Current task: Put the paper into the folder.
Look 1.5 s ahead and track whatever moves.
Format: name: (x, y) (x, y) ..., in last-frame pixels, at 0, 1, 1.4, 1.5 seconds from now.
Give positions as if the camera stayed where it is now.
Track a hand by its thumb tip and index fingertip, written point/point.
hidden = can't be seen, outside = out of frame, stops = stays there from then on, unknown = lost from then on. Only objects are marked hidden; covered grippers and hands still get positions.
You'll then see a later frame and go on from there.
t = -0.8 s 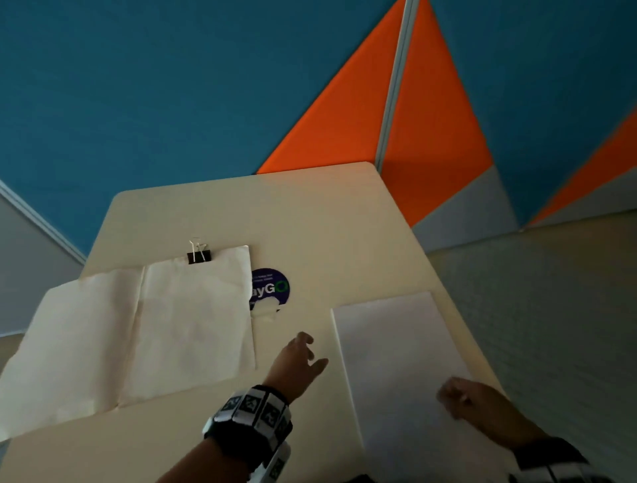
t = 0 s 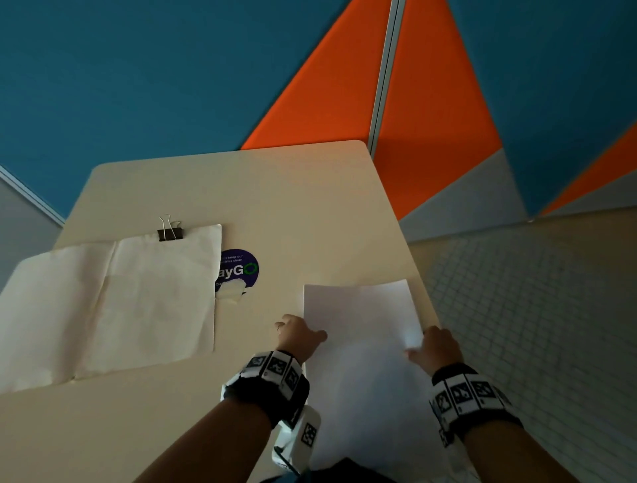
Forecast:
stack of white paper: (368, 373) (366, 355) (302, 325) (270, 324)
left hand: (323, 334)/(293, 326) (314, 320)/(309, 306) (249, 288)/(250, 273) (224, 299)/(232, 294)
right hand: (402, 349)/(429, 337) (404, 338)/(403, 334) (348, 319)/(344, 302) (312, 314)/(308, 297)

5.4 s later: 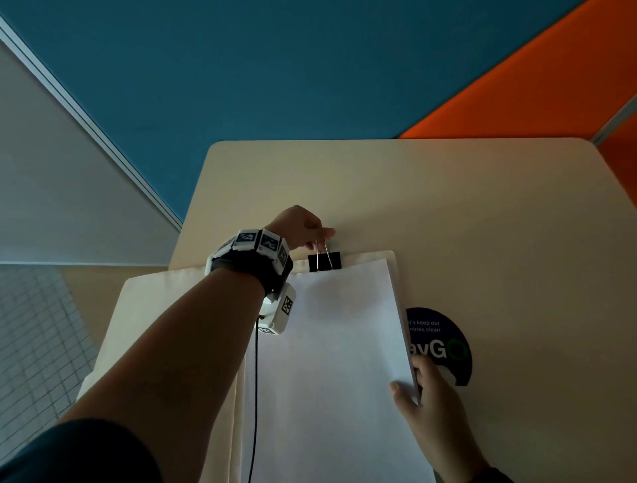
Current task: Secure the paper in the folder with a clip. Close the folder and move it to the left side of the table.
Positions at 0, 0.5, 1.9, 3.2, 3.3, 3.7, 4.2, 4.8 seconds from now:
stack of white paper: (333, 371) (326, 357) (323, 362) (320, 359) (320, 359) (316, 361) (320, 356) (318, 365)
cream manila folder: (231, 403) (231, 403) (231, 403) (219, 390) (229, 381) (228, 380) (225, 363) (231, 359)
left hand: (333, 229)/(325, 244) (334, 229)/(324, 244) (332, 233)/(315, 246) (330, 292)/(327, 241) (333, 301)/(326, 238) (340, 289)/(338, 230) (333, 286)/(319, 272) (145, 357)/(100, 330)
right hand: (389, 382)/(398, 357) (384, 368)/(394, 349) (381, 370)/(407, 348) (378, 314)/(371, 303) (378, 313)/(371, 304) (376, 312)/(371, 297) (371, 304)/(371, 297) (379, 309)/(377, 302)

